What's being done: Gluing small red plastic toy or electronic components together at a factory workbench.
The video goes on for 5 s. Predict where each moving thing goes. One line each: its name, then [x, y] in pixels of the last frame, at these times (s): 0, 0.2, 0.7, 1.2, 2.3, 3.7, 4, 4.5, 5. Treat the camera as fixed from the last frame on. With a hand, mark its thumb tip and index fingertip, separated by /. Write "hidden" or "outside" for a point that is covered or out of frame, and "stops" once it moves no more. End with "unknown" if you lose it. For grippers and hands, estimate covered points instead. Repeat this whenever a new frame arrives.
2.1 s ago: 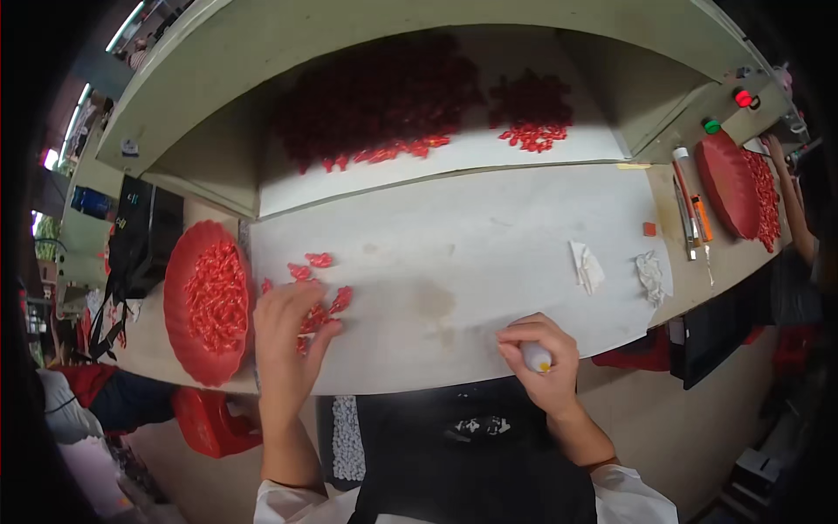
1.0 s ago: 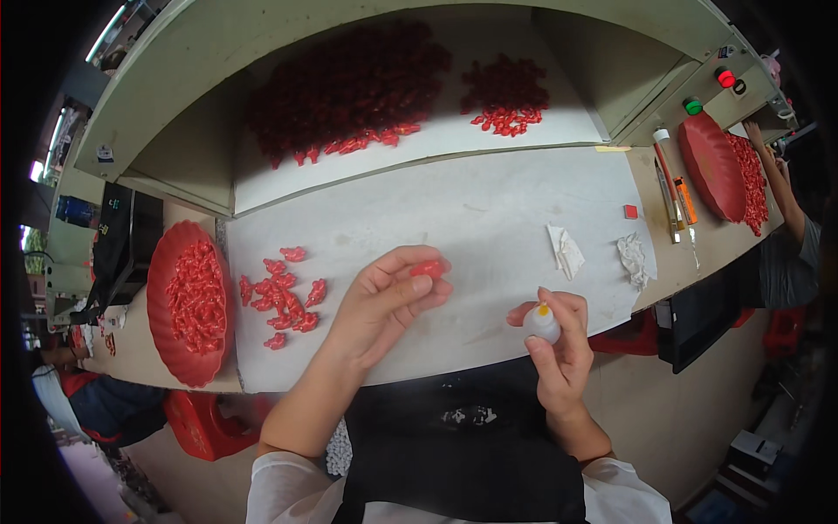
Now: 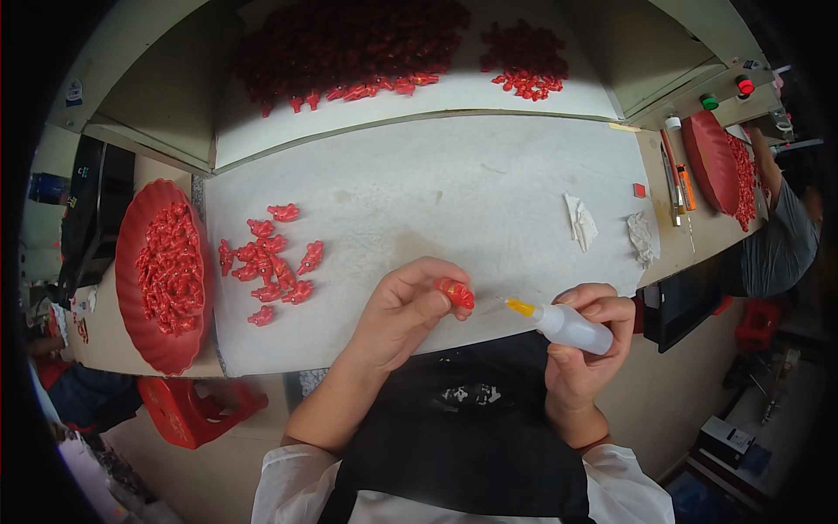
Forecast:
white glue bottle with yellow nozzle: [572, 329] [580, 339] [538, 381] [534, 381] [536, 376] hidden [506, 55] [544, 84] hidden
red plastic toy body: [457, 293] [457, 301] [457, 307] [457, 314] [456, 311] [487, 251] [455, 268] [416, 321] [396, 329]
right hand: [545, 349]/[587, 313] [544, 365]/[594, 327] [496, 401]/[551, 374] [491, 399]/[544, 370] [492, 394]/[547, 366] [518, 84]/[510, 68] [509, 68]/[496, 49] [528, 93]/[526, 81] [509, 196]/[501, 176]

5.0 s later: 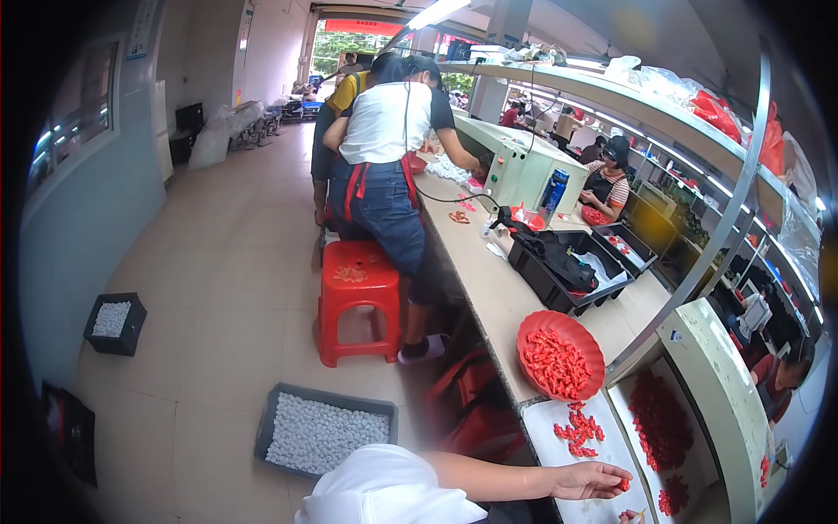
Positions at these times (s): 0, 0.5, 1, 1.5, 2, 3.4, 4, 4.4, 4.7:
white glue bottle with yellow nozzle: hidden hidden hidden hidden [587, 507] [549, 507] outside hidden hidden
red plastic toy body: [623, 483] [621, 485] [628, 488] [626, 494] [532, 474] [529, 478] [550, 514] outside [573, 523]
tiny red plastic toy part: [623, 517] [611, 518] [606, 521] [608, 519] [558, 488] [535, 483] hidden hidden hidden
left hand: [618, 478]/[631, 479] [615, 481]/[627, 481] [624, 483]/[635, 483] [621, 488]/[629, 489] [524, 468]/[538, 463] [524, 477]/[535, 475] [545, 508]/[554, 508] [565, 521]/[573, 522] [571, 518]/[579, 520]
right hand: [622, 520]/[628, 513] [611, 519]/[613, 517] [607, 523]/[607, 521] [611, 522]/[610, 519] [561, 495]/[570, 490] [535, 494]/[542, 485] [549, 522]/[553, 520] outside outside

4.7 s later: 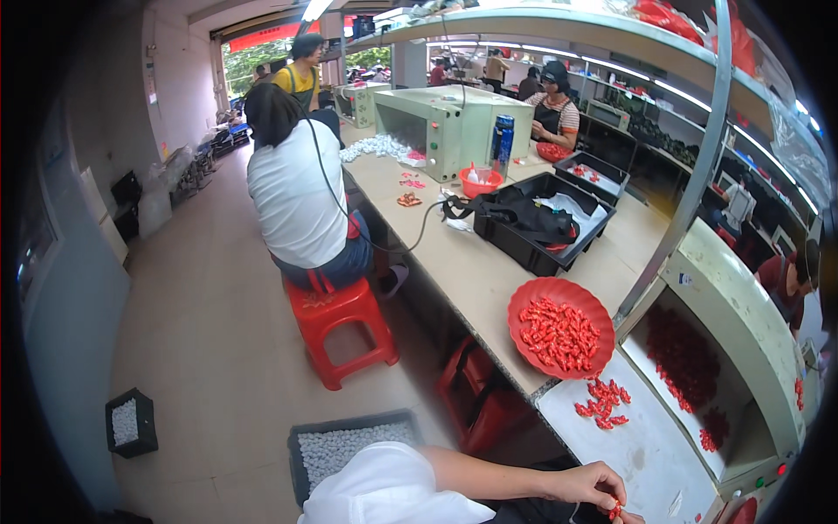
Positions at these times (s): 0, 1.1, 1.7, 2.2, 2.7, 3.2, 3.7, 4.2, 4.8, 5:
white glue bottle with yellow nozzle: hidden outside hidden hidden hidden hidden [123, 494] hidden hidden hidden
red plastic toy body: [615, 511] outside hidden hidden hidden hidden hidden hidden hidden hidden
left hand: [612, 508]/[620, 506] outside unknown
right hand: [616, 520]/[621, 511] outside unknown

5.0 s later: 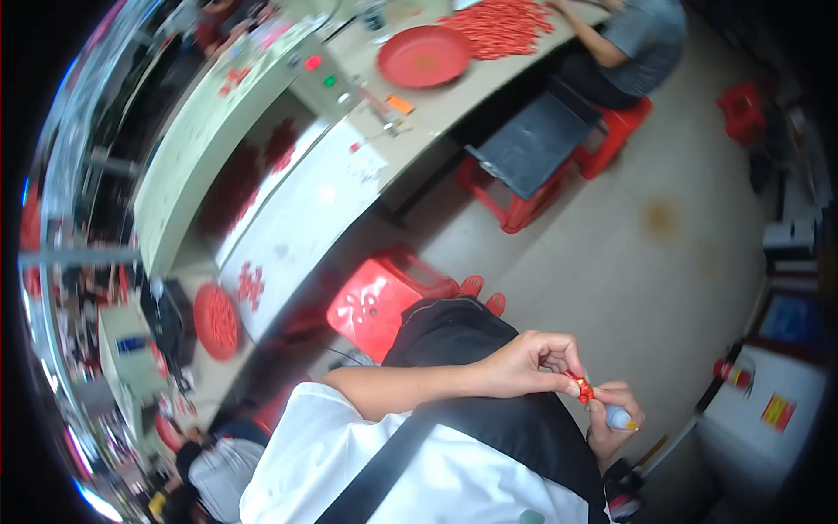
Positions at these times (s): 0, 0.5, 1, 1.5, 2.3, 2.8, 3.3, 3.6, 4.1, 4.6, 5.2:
white glue bottle with yellow nozzle: [618, 418] [519, 291] [478, 152] [491, 148] [522, 144] [395, 152] [320, 199] [301, 250] [290, 283] [310, 284] [329, 264]
red plastic toy body: [583, 389] [468, 305] [435, 182] [458, 185] [486, 177] [360, 181] [300, 211] [286, 253] [276, 286] [294, 291] [308, 271]
tiny red plastic toy part: [591, 394] [479, 300] [454, 179] [469, 179] [494, 171] [364, 174] [303, 209] [288, 252] [279, 286] [297, 290] hidden
left hand: [573, 391]/[577, 379] [456, 312]/[448, 306] [419, 189]/[414, 186] [448, 193]/[442, 192] [475, 184]/[467, 182] [356, 190]/[347, 188] [298, 216]/[294, 212] [286, 257]/[283, 252] [278, 290]/[272, 283] [296, 294]/[289, 289] [309, 275]/[303, 271]
right hand: [589, 398]/[596, 393] [487, 301]/[483, 294] [459, 184]/[452, 174] [477, 179]/[465, 172] [500, 172]/[491, 165] [375, 173]/[363, 166] [314, 211]/[302, 204] [297, 253]/[286, 248] [284, 287]/[279, 284] [300, 290]/[301, 288] [314, 272]/[317, 268]

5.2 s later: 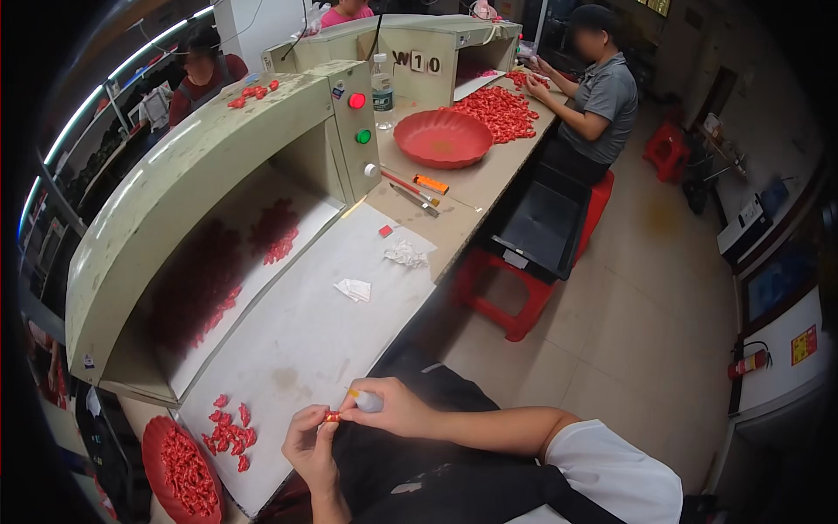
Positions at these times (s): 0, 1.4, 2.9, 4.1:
white glue bottle with yellow nozzle: [369, 401] [332, 420] [331, 391] [336, 414]
red plastic toy body: [333, 417] [303, 436] [301, 404] [303, 403]
left hand: [333, 423]/[321, 417] [301, 446]/[292, 437] [301, 412]/[291, 404] [294, 408]/[298, 391]
right hand: [346, 415]/[349, 410] [312, 434]/[314, 430] [314, 402]/[309, 394] [320, 410]/[306, 401]

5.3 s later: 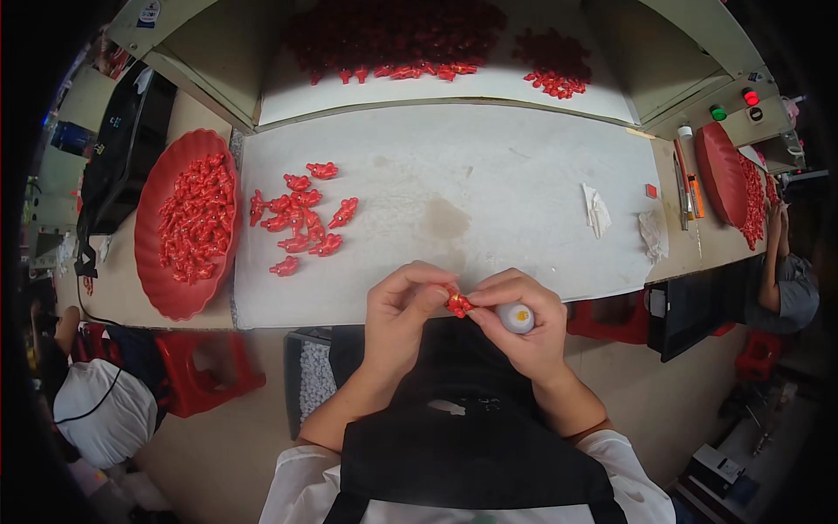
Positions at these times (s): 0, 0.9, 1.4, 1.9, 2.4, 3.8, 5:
white glue bottle with yellow nozzle: [517, 318] [504, 330] [516, 307] [515, 295] [510, 291] [508, 282] [515, 292]
red plastic toy body: [458, 304] [456, 283] [459, 282] [462, 281] [458, 288] [461, 284] [451, 271]
tiny red plastic toy part: [467, 305] [465, 295] [470, 289] [469, 290] [463, 298] hidden [454, 281]
left hand: [444, 291]/[446, 280] [453, 300]/[450, 258] [457, 298]/[450, 258] [464, 305]/[455, 255] [469, 308]/[455, 263] [468, 297]/[457, 264] [460, 294]/[453, 249]
right hand: [472, 312]/[475, 297] [471, 308]/[476, 289] [473, 298]/[479, 287] [476, 294]/[480, 290] [473, 294]/[476, 291] [474, 289]/[475, 284] [478, 292]/[479, 264]

